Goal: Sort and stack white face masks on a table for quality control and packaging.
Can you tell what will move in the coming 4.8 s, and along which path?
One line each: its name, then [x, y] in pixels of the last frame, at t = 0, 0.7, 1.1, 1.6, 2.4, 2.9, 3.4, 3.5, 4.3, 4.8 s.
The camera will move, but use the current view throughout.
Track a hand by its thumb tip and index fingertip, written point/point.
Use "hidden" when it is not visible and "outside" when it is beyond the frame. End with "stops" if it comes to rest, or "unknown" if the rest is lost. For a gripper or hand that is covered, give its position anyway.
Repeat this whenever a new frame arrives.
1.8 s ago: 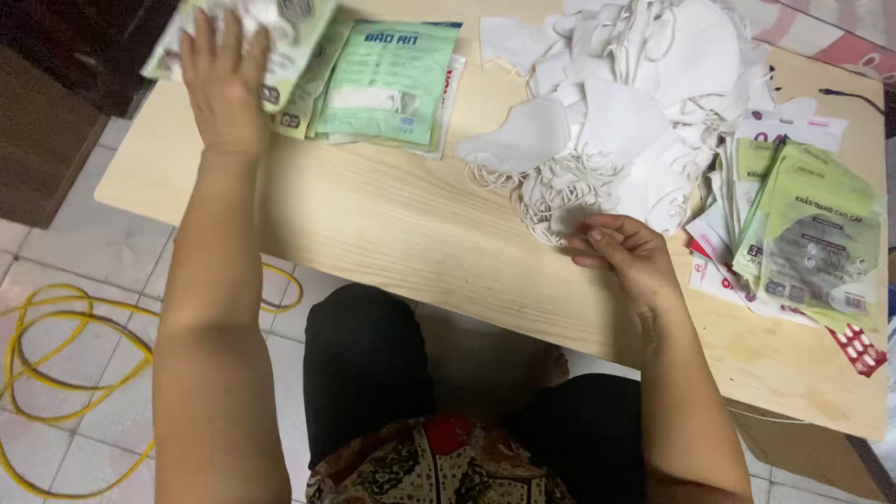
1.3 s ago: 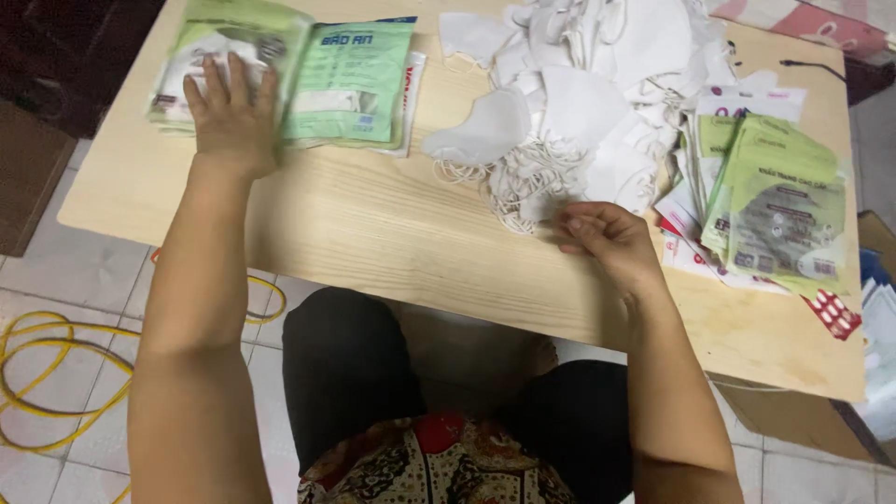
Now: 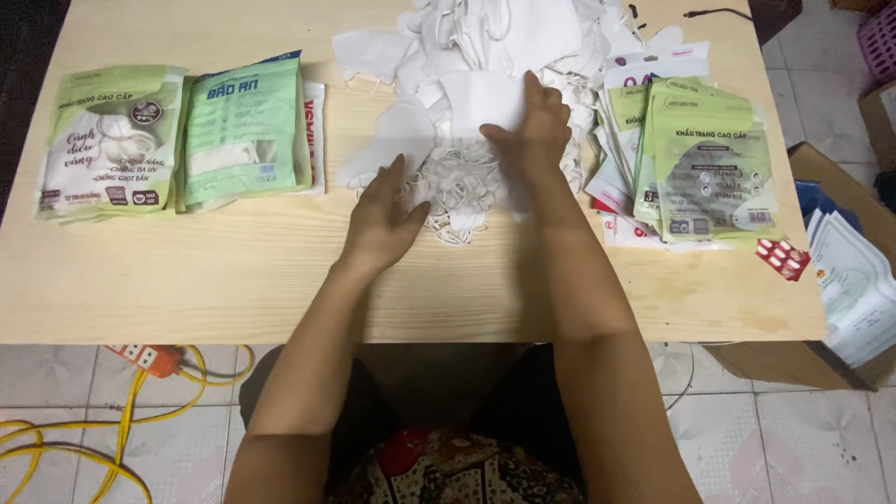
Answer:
stack of white face masks: [487, 105] [517, 126] [422, 218] [379, 213] [409, 229] [413, 227] [435, 245] [444, 257] [445, 271] [439, 259]
white face mask: hidden hidden hidden hidden [538, 215] [510, 216] [449, 247] hidden hidden hidden
left hand: [426, 205]/[398, 157] [402, 186]/[400, 165] [386, 202]/[396, 185] [340, 193]/[351, 177] [368, 197]/[386, 194] [388, 204]/[403, 203] [411, 224]/[430, 236] [428, 232]/[443, 248] [437, 241]/[457, 253] [417, 235]/[433, 241]
right hand: [484, 126]/[529, 78] [549, 143]/[563, 135] [478, 205]/[481, 189] [473, 113]/[512, 82] [547, 216]/[564, 183] [534, 185]/[531, 170] [459, 227]/[462, 205] [453, 228]/[454, 212] [451, 237]/[453, 229] [517, 197]/[528, 173]

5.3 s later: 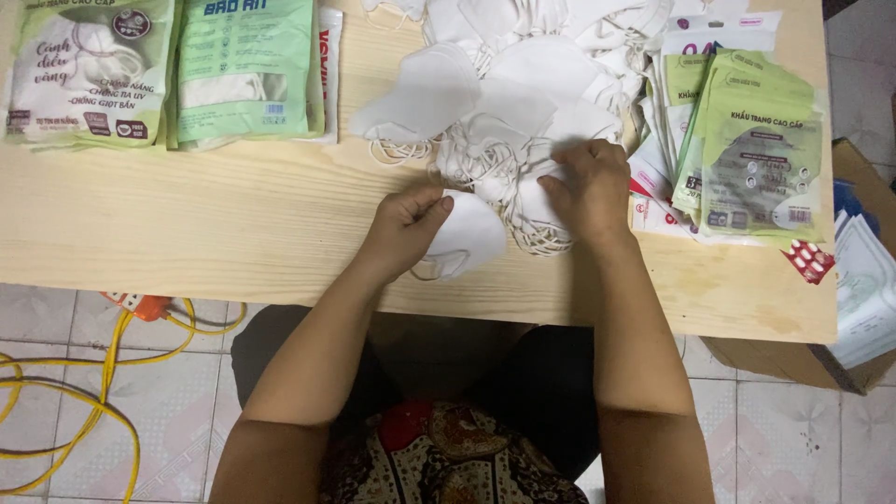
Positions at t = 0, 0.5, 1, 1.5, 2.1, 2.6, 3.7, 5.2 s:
stack of white face masks: [463, 232] [462, 231] [456, 222] [478, 237] [468, 231] [469, 231] [482, 241] [466, 229]
white face mask: [546, 189] [542, 188] [536, 206] [488, 241] hidden hidden hidden hidden
white face mask: hidden hidden hidden hidden [540, 193] [542, 199] [489, 245] hidden
right hand: [548, 181]/[557, 160] [543, 183]/[549, 158] [550, 201]/[564, 180] [485, 213]/[487, 195] [540, 176]/[549, 147] [543, 186]/[547, 169] [487, 212]/[502, 194] [580, 198]/[601, 181]

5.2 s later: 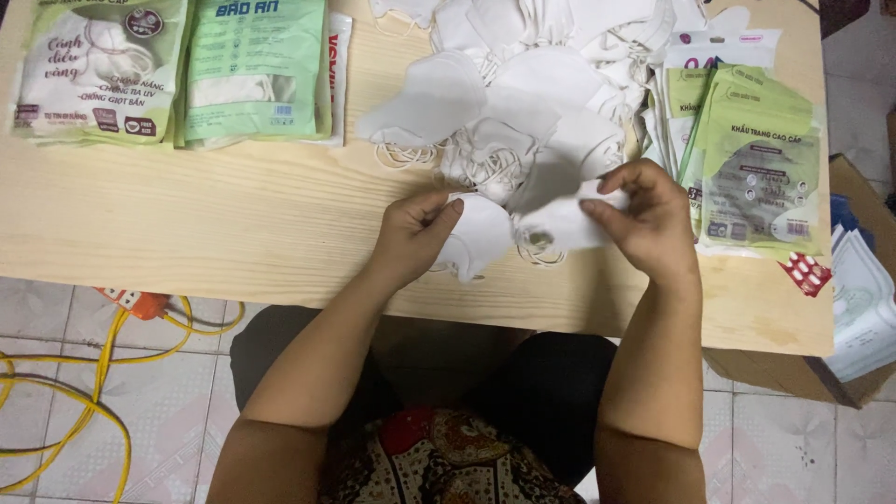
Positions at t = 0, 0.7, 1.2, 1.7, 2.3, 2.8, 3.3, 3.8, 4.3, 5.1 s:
stack of white face masks: [472, 234] [484, 249] [485, 242] [481, 241] [468, 231] [484, 248] [485, 247] [479, 241] [478, 241] [471, 240]
white face mask: [567, 220] [491, 251] hidden hidden hidden hidden hidden hidden hidden hidden
white face mask: hidden hidden hidden [546, 200] [542, 235] [493, 251] hidden hidden hidden hidden
white face mask: hidden hidden hidden hidden hidden hidden hidden [542, 201] [542, 201] [553, 245]
right hand: [585, 207]/[606, 190] [485, 225]/[494, 213] [500, 206]/[509, 198] [547, 190]/[560, 157] [557, 192]/[566, 181] [491, 211]/[494, 203] [490, 211]/[493, 203] [550, 183]/[560, 156] [547, 189]/[555, 161] [566, 204]/[575, 183]

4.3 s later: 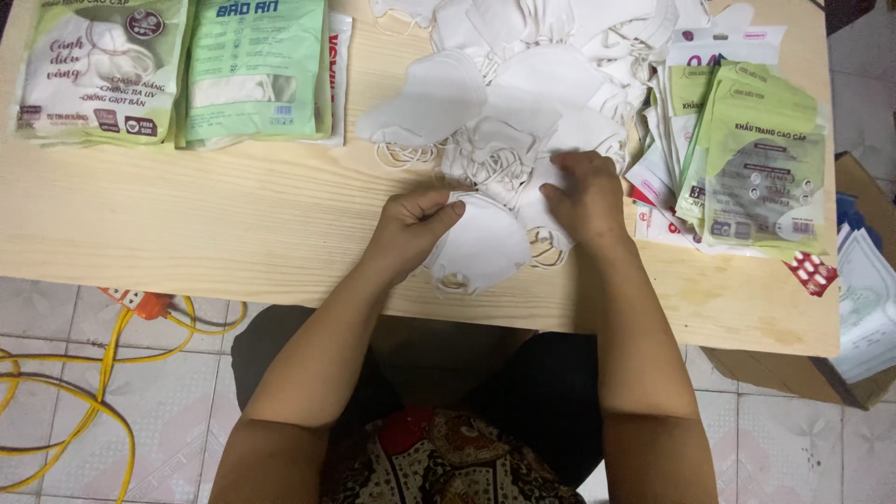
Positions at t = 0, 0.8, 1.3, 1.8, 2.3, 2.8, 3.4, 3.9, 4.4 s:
white face mask: [542, 200] [553, 245] [494, 254] hidden hidden hidden hidden hidden hidden
white face mask: hidden hidden hidden hidden [542, 201] [555, 213] [499, 252] hidden hidden
left hand: [463, 205]/[469, 194] [460, 203]/[467, 191] [464, 207]/[476, 198] [472, 209]/[479, 193] [466, 205]/[473, 190] [461, 202]/[468, 187] [463, 202]/[470, 187] [477, 218]/[479, 193] [461, 204]/[464, 182]
right hand: [547, 188]/[555, 160] [565, 203]/[575, 182] [486, 218]/[489, 207] [485, 219]/[487, 208] [543, 193]/[556, 163] [563, 197]/[572, 178] [495, 220]/[495, 218] [486, 216]/[491, 214] [549, 181]/[548, 168]

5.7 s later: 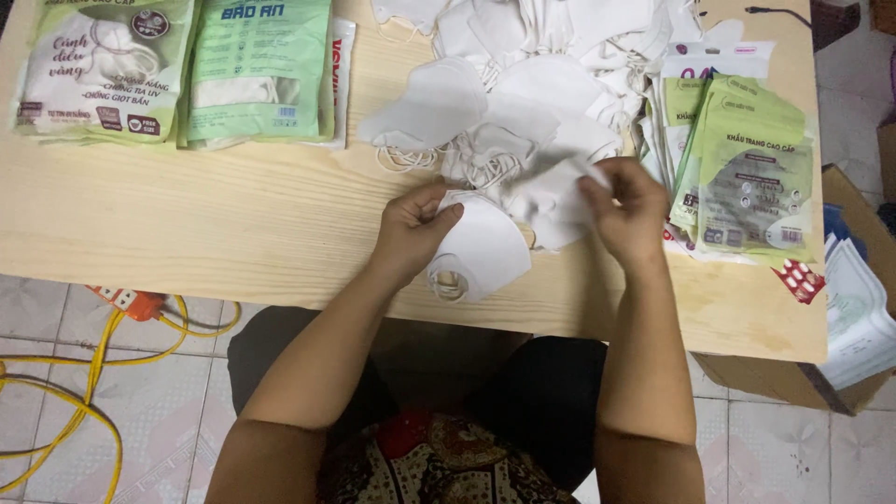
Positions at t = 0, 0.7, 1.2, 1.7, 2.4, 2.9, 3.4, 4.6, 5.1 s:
stack of white face masks: [480, 245] [486, 249] [486, 246] [484, 246] [485, 251] [486, 253] [443, 218] [450, 234] [460, 250]
white face mask: [554, 199] [496, 254] hidden hidden hidden hidden hidden hidden hidden
white face mask: hidden hidden hidden [544, 214] [499, 257] hidden hidden hidden hidden
left hand: [458, 207]/[461, 190] [465, 200]/[472, 187] [467, 208]/[472, 189] [464, 207]/[469, 186] [463, 203]/[469, 187] [473, 213]/[478, 195] [421, 181]/[402, 140] [415, 151]/[440, 171] [392, 182]/[448, 226]
right hand: [588, 184]/[598, 172] [492, 216]/[494, 214] [509, 195]/[512, 195] [547, 193]/[555, 176] [497, 219]/[501, 209] [481, 219]/[488, 210] [488, 245]/[453, 190] [455, 250]/[461, 230] [526, 233]/[485, 181]

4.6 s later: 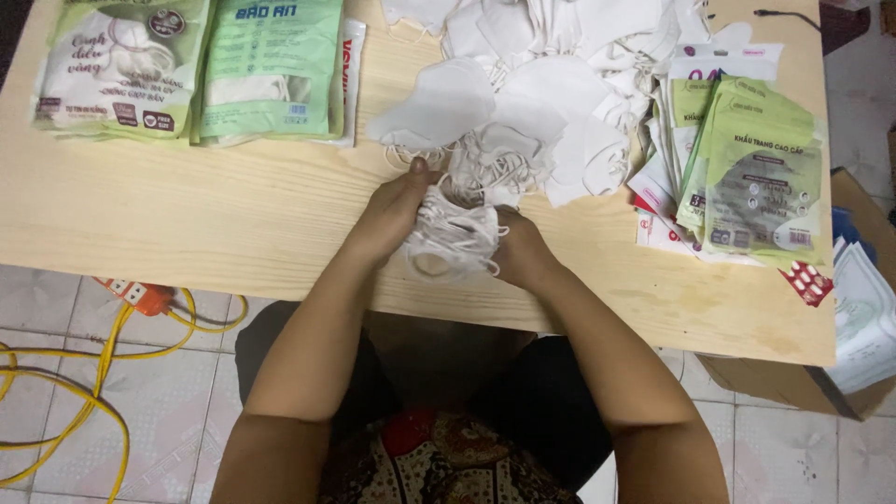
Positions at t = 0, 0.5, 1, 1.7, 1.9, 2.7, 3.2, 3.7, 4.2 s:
stack of white face masks: [455, 232] [465, 248] [483, 201] [446, 247] [444, 246] [437, 242] [444, 238] stops
left hand: [422, 149]/[446, 170] [398, 179]/[454, 224] [430, 170]/[391, 125] [427, 164]/[451, 190] [427, 167]/[449, 192] [428, 155]/[474, 182] [425, 153]/[471, 166] [422, 157]/[462, 173] [430, 164]/[462, 182]
right hand: [460, 249]/[467, 229] [530, 232]/[490, 180] [498, 212]/[519, 188] [468, 250]/[463, 222] [466, 250]/[459, 220] [457, 277]/[456, 223] [475, 245]/[458, 230] [468, 250]/[465, 216] [458, 256]/[458, 218]

